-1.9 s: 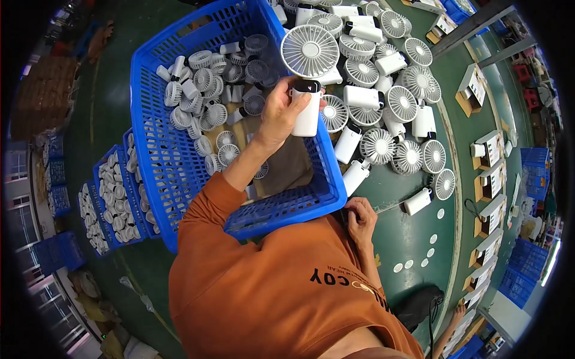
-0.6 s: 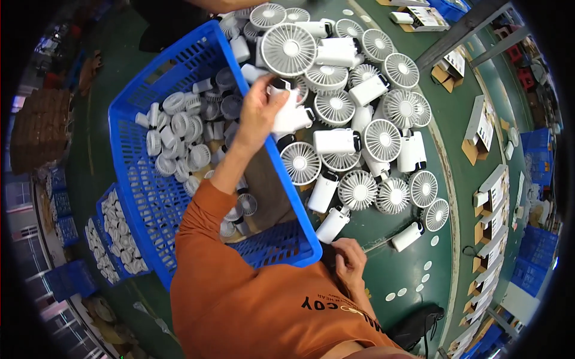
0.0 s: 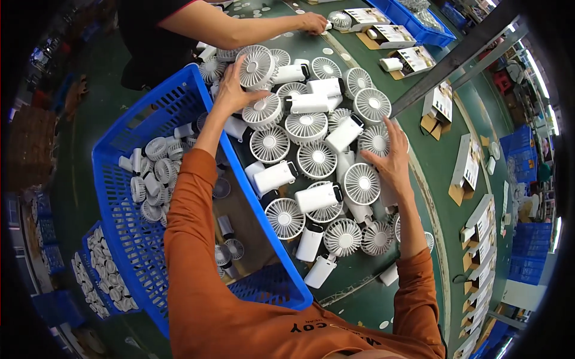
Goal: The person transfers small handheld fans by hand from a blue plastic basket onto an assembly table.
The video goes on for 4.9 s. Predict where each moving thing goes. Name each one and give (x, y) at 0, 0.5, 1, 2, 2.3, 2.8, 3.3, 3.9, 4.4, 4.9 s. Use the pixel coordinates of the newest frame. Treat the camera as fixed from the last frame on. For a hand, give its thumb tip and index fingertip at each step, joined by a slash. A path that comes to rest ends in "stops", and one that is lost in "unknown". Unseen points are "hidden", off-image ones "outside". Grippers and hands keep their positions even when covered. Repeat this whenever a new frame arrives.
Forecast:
white handheld fan: (254, 72) (262, 46) hidden hidden hidden hidden hidden hidden hidden hidden
white handheld fan: hidden hidden hidden hidden hidden (214, 215) (229, 208) (168, 247) (337, 260) (333, 253)
white handheld fan: hidden hidden hidden hidden hidden hidden hidden hidden (242, 194) (225, 192)
left hand: (266, 93)/(244, 54) (270, 66)/(249, 39) (214, 103)/(197, 81) (185, 205)/(158, 187) (211, 221)/(189, 197) (252, 249)/(254, 240) (242, 215)/(243, 203) (223, 217)/(225, 204) (231, 191)/(229, 185) (228, 204)/(216, 194)
right hand: (364, 154)/(387, 118) (330, 106)/(339, 76) (353, 141)/(360, 115) (286, 238)/(271, 226) (286, 238)/(270, 227) (284, 237)/(267, 227) (282, 236)/(267, 226) (242, 244)/(251, 204) (364, 268)/(356, 246) (356, 258)/(358, 247)

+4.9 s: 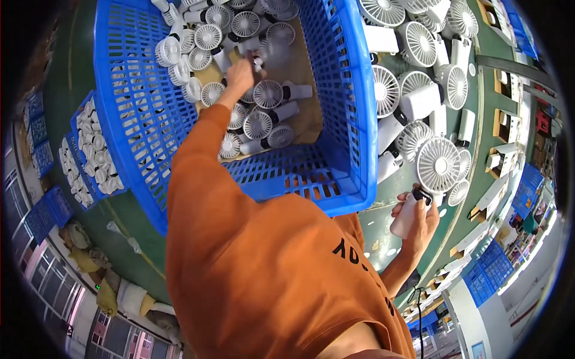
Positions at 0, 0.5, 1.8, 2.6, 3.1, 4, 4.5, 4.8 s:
white handheld fan: (426, 187) (468, 190) (480, 318) (477, 309) (474, 302) (478, 291) (479, 286) (477, 285)
white handheld fan: (263, 56) (234, 11) (425, 89) (423, 93) (421, 94) (428, 91) stops
left hand: (262, 71)/(250, 56) (244, 23)/(252, 13) (415, 131)/(423, 85) (410, 133)/(418, 87) (413, 131)/(421, 97) (420, 129)/(424, 91) stops
right hand: (422, 198)/(417, 184) (426, 183)/(415, 160) (436, 218)/(435, 198) unknown

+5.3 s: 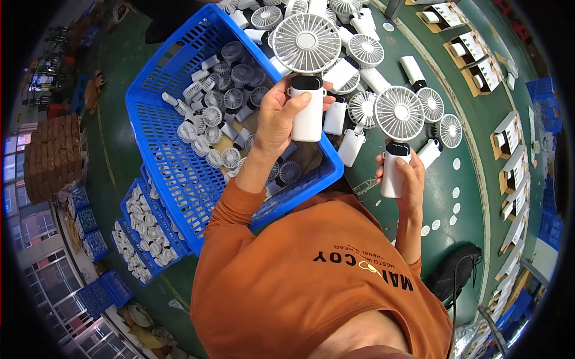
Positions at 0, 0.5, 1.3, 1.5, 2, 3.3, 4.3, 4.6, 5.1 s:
white handheld fan: (398, 139) (348, 65) outside outside hidden hidden hidden hidden hidden
white handheld fan: (306, 74) (334, 67) outside outside hidden hidden hidden hidden hidden
left hand: (310, 92)/(316, 76) (350, 93)/(339, 74) outside outside (253, 142)/(242, 131) (231, 190)/(224, 183) (232, 192)/(226, 184) (236, 195)/(229, 192) (243, 194)/(239, 193)
right hand: (399, 157)/(389, 143) (341, 114)/(359, 79) (365, 115)/(361, 105) (364, 113)/(360, 106) (316, 115)/(315, 92) (274, 117)/(262, 104) (268, 120)/(260, 111) (273, 122)/(263, 113) (278, 118)/(269, 112)

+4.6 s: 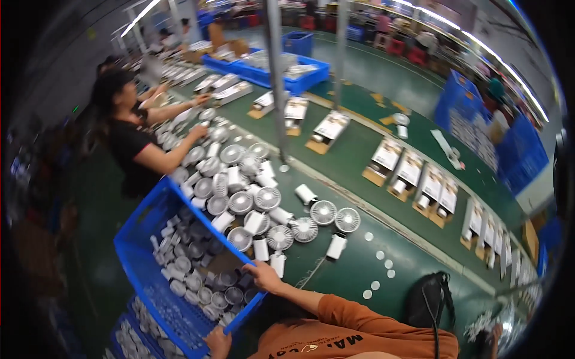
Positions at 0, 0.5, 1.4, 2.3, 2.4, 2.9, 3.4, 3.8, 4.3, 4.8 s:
bunch of white handheld fans: hidden hidden hidden (241, 306) (241, 306) (245, 303) (249, 308) (246, 307) (247, 299) (224, 282)
left hand: (229, 333)/(222, 331) (236, 333)/(232, 331) (239, 298)/(234, 288) (219, 309)/(214, 323) (224, 309)/(218, 323) (229, 306)/(230, 309) (228, 313)/(230, 314) (236, 307)/(228, 301) (245, 296)/(245, 297) (225, 293)/(226, 288)
right hand: (255, 275)/(245, 268) (258, 274)/(250, 270) (202, 262)/(189, 249) (234, 273)/(239, 269) (241, 268)/(246, 262) (246, 280)/(249, 274) (267, 294)/(273, 287) (256, 295)/(262, 299) (255, 296)/(250, 290) (227, 291)/(223, 288)

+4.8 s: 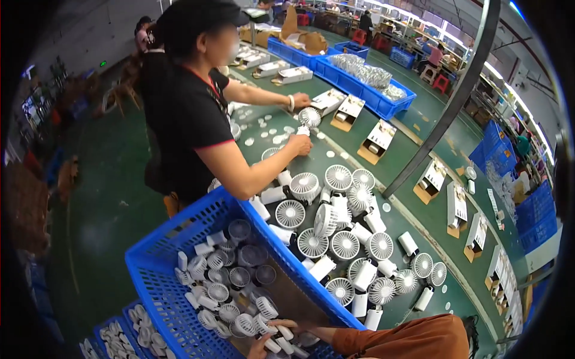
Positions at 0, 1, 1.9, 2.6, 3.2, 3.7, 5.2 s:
bunch of white handheld fans: (265, 325) (309, 252) (281, 180) (277, 186) (273, 173) (266, 157) hidden
left hand: (261, 334)/(259, 326) (305, 270)/(298, 257) (271, 188)/(255, 185) (278, 210)/(247, 188) (269, 193)/(249, 183) (261, 173)/(242, 165) (182, 244)/(166, 243)
right hand: (271, 338)/(263, 331) (317, 257)/(312, 243) (284, 185)/(284, 166) (318, 194)/(327, 168) (301, 175)/(308, 157) (290, 157)/(297, 143) (219, 224)/(220, 225)

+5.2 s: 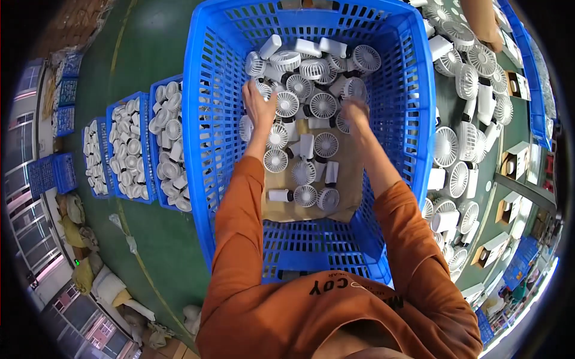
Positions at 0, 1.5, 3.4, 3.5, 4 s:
bunch of white handheld fans: (304, 97) (308, 119) (460, 120) (496, 122) (475, 83)
left hand: (278, 91)/(256, 78) (303, 103)/(293, 106) (466, 140)/(459, 99) (492, 132)/(486, 97) (451, 81)/(437, 47)
right hand: (341, 100)/(341, 100) (343, 126)/(340, 129) (459, 159)/(449, 132) (498, 150)/(491, 121) (495, 95)/(484, 99)

